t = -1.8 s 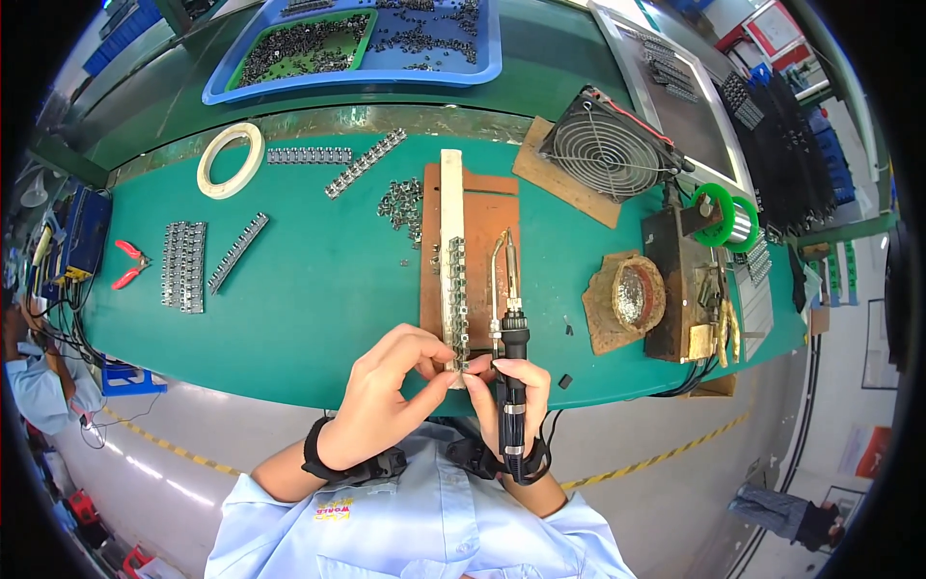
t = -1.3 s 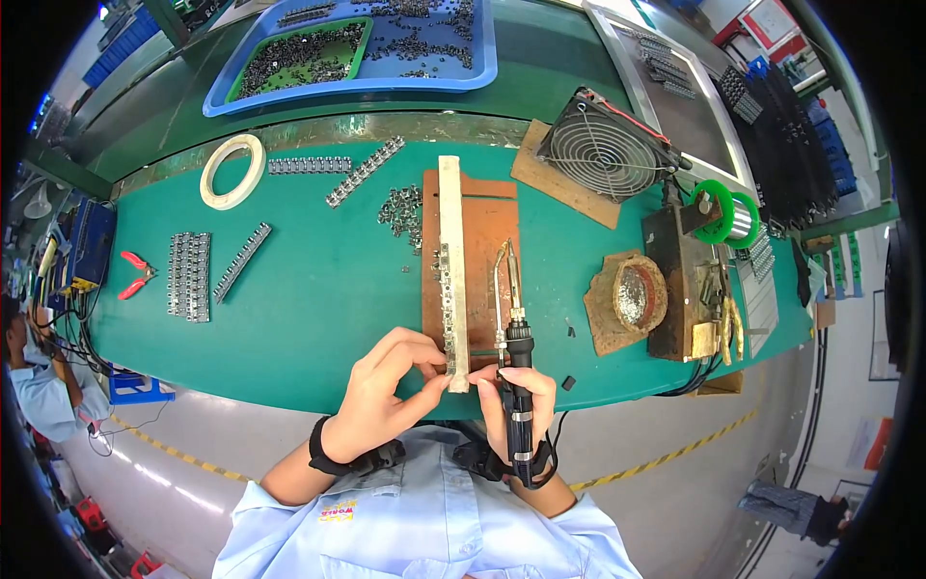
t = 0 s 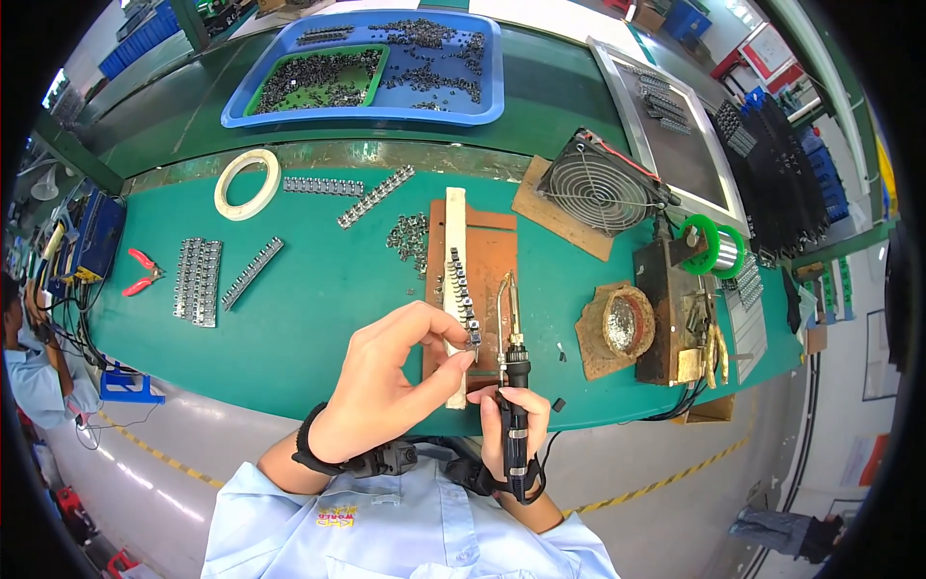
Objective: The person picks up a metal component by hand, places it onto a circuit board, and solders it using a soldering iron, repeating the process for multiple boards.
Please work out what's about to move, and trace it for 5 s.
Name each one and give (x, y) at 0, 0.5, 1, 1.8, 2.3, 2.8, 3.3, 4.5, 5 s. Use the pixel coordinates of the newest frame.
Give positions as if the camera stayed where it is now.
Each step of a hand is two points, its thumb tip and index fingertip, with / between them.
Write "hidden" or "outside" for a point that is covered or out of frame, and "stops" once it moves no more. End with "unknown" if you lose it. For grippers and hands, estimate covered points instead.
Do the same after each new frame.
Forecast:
black soldering iron: (515, 379) (513, 380) (512, 380) (512, 379) (513, 380) (514, 381) (516, 381) (496, 358) (529, 432)
circuit board strip with metal components: (463, 300) (462, 295) (462, 295) (461, 299) (453, 308) (444, 325) stops
left hand: (465, 359)/(455, 341) (457, 351)/(451, 335) (460, 354)/(453, 335) (458, 363)/(451, 344) (447, 385)/(445, 364) (434, 393)/(430, 375) (430, 383)/(426, 377) (410, 359)/(415, 357) (426, 361)/(428, 369)

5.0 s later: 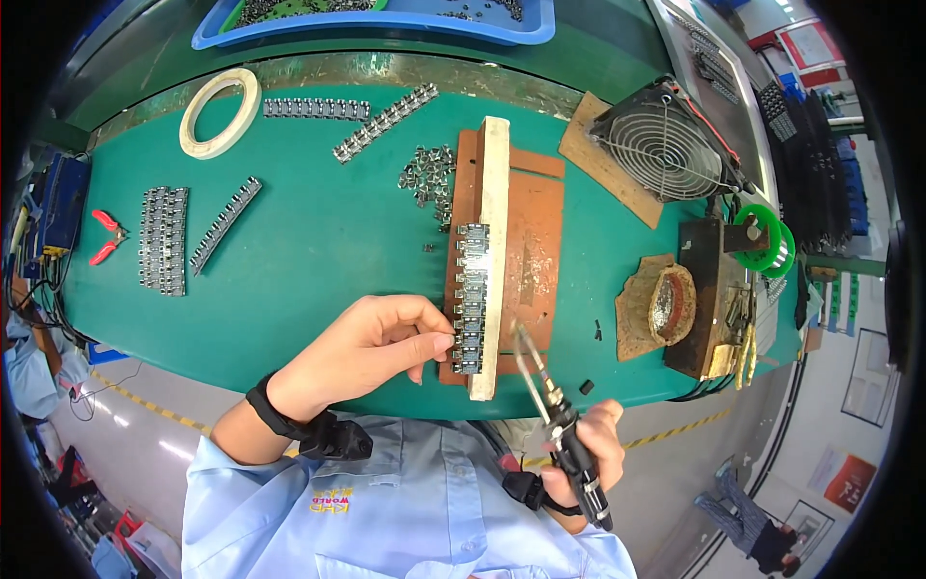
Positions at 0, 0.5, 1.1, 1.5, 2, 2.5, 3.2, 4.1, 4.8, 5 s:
black soldering iron: (563, 428) (540, 443) (535, 437) (529, 432) (529, 432) (526, 437) (521, 440) (595, 425) (546, 351) (545, 348)
right hand: (540, 475)/(587, 415) (527, 479)/(558, 442) (524, 474)/(552, 436) (518, 468)/(544, 429) (518, 470)/(544, 430) (515, 473)/(541, 435) (509, 468)/(533, 441) (583, 454)/(621, 421) (487, 380)/(533, 367) (483, 378)/(532, 366)

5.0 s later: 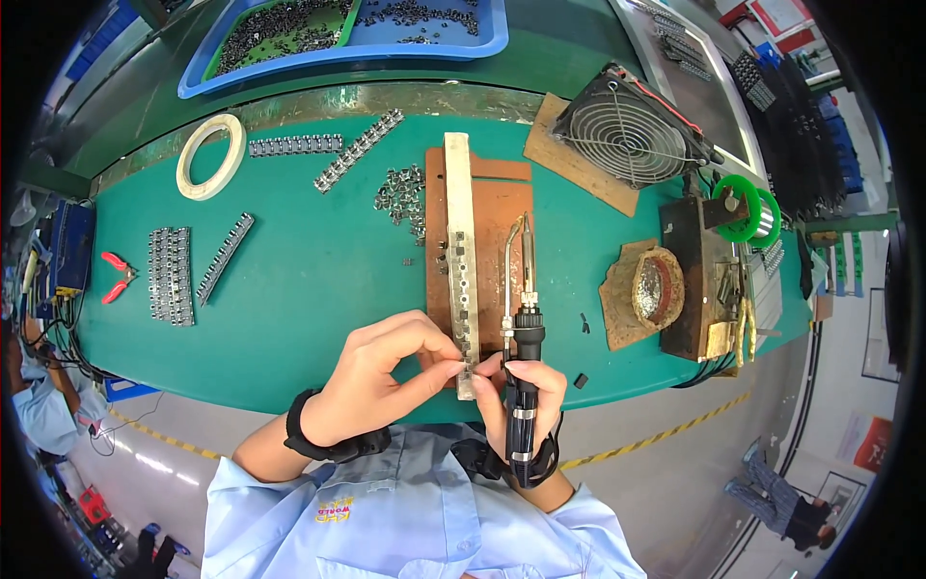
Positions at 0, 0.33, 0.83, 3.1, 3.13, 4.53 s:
circuit board strip with metal components: (463, 301) (465, 302) (463, 302) (458, 305) (458, 305) (442, 304)
left hand: (452, 366)/(452, 359) (453, 366)/(452, 358) (452, 371)/(451, 362) (440, 364)/(446, 358) (441, 366)/(446, 358) (415, 322)/(417, 317)

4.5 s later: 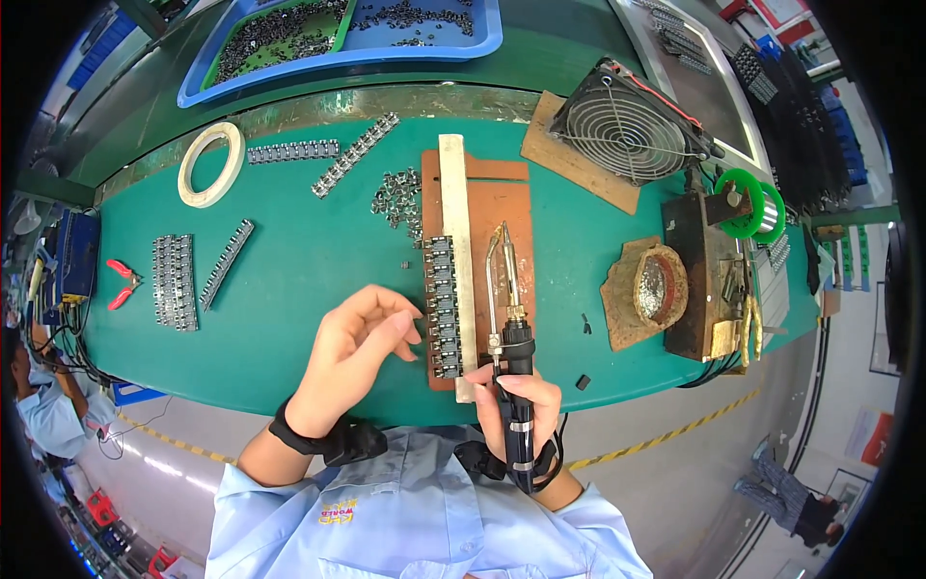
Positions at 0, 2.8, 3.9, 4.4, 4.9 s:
black soldering iron: (517, 355) (521, 387) (581, 370) (541, 357) (542, 359)
circuit board strip with metal components: (441, 307) (452, 311) (449, 308) (462, 308) (465, 308)
left hand: (415, 325)/(417, 320) (432, 302)/(438, 307) (421, 298)/(433, 304) (434, 329)/(452, 307) (435, 328)/(442, 316)
right hand: (472, 389)/(505, 373) (506, 429)/(529, 385) (549, 402)/(593, 371) (493, 397)/(524, 381) (493, 396)/(524, 381)

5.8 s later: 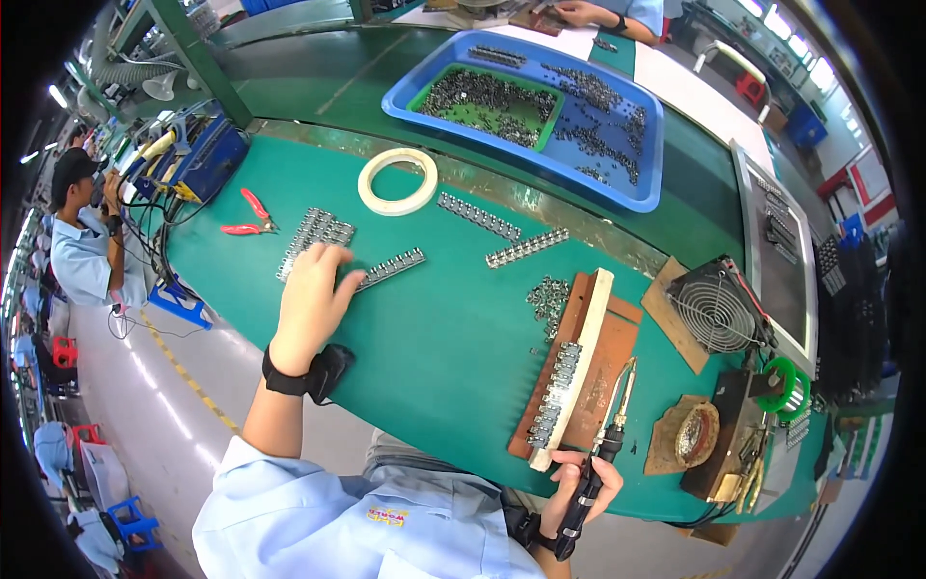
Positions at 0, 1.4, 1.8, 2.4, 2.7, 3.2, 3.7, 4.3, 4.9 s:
circuit board strip with metal components: (556, 395) (556, 395) (556, 395) (556, 395) (556, 395) (556, 395) (552, 392) (571, 395) (595, 381)
circuit board strip with metal components: (388, 268) (444, 394) (443, 395) (410, 383) (393, 369) (334, 269) (341, 273) stops
left hand: (363, 274)/(355, 259) (454, 421)/(431, 419) (454, 423)/(432, 421) (400, 400)/(379, 398) (350, 374)/(334, 373) (321, 302)/(304, 308) (517, 447)/(514, 426) (540, 447)/(545, 434) (571, 429)/(578, 412)

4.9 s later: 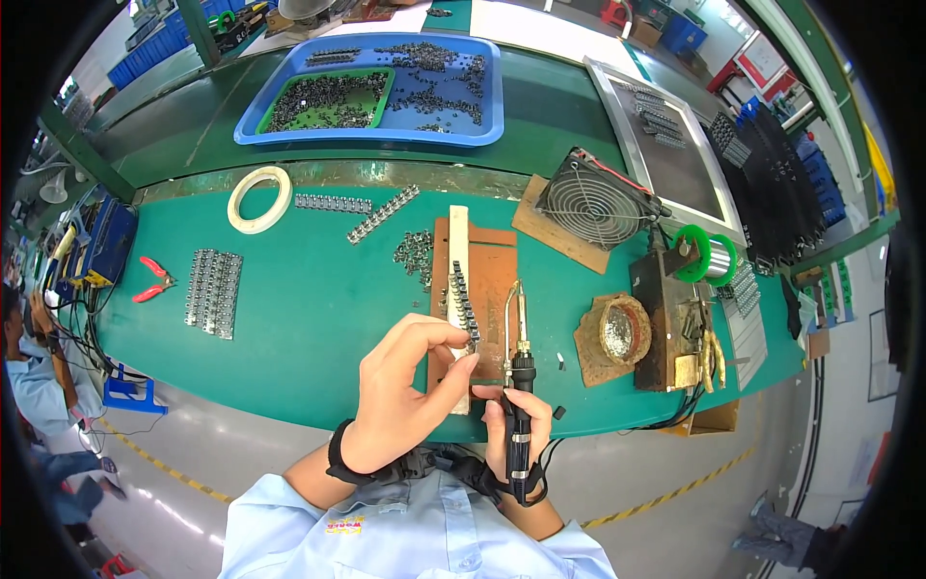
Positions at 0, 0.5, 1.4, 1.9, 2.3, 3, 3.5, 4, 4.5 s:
circuit board strip with metal components: (463, 305) (459, 307) (370, 314) (226, 296) hidden hidden hidden hidden hidden
circuit board strip with metal components: (334, 204) (334, 204) (334, 204) (334, 204) (334, 204) (334, 204) (334, 204) (330, 227) (440, 341)
left hand: (464, 361)/(459, 340) (457, 362)/(452, 341) (342, 349)/(338, 338) (231, 328)/(220, 320) (264, 320)/(245, 295) unknown

